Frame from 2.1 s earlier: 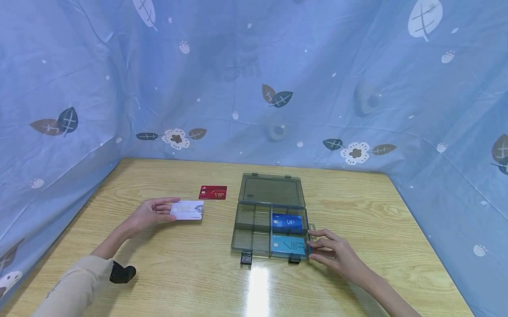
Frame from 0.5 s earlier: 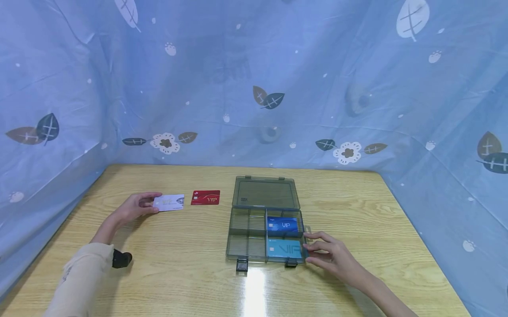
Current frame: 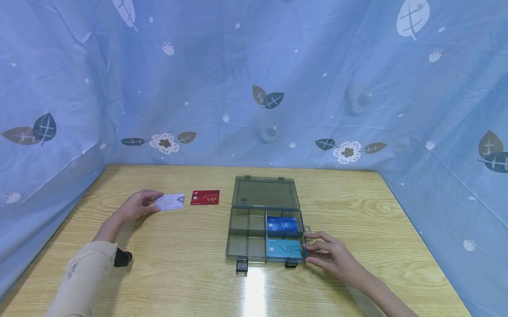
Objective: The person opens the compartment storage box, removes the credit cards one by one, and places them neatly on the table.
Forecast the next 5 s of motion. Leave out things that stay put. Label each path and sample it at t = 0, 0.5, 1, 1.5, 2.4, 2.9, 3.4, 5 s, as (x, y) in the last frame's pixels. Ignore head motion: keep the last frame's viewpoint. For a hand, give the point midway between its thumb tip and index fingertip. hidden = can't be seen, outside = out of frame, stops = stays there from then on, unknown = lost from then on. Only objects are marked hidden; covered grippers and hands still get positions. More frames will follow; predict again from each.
left hand: (161, 202) (162, 199) (162, 192) (211, 206) (276, 240) (274, 255) (269, 256) unknown

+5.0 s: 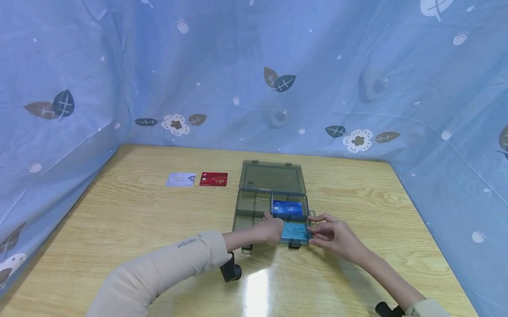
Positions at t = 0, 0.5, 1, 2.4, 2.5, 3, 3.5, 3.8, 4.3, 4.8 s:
light blue VIP card: hidden (292, 231) (294, 229) (294, 229) (294, 229) (294, 227) (291, 226) (290, 225) (277, 217) (259, 211)

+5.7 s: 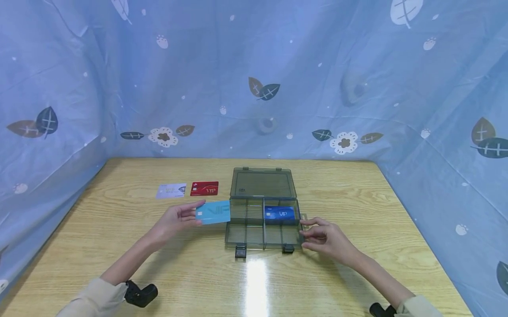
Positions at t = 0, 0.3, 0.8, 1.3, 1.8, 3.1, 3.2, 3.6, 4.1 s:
light blue VIP card: (213, 212) (203, 212) (197, 213) (198, 212) (201, 213) stops
left hand: (203, 212) (193, 211) (187, 213) (190, 211) (193, 213) (198, 212) (199, 212) (200, 210) (245, 199)

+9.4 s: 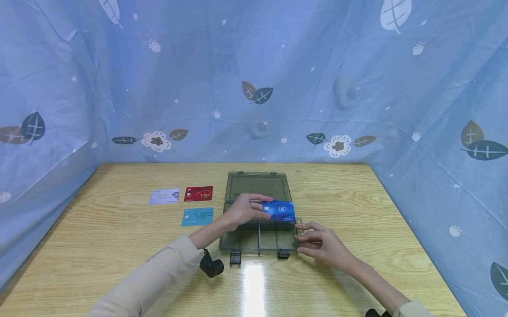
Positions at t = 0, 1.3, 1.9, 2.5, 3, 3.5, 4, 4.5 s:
dark blue VIP card: (279, 210) (261, 220) (243, 224) (229, 224) (217, 223) (199, 222) (187, 226) (173, 227)
left hand: (273, 210) (254, 219) (236, 223) (221, 222) (209, 222) (190, 221) (177, 224) (163, 226)

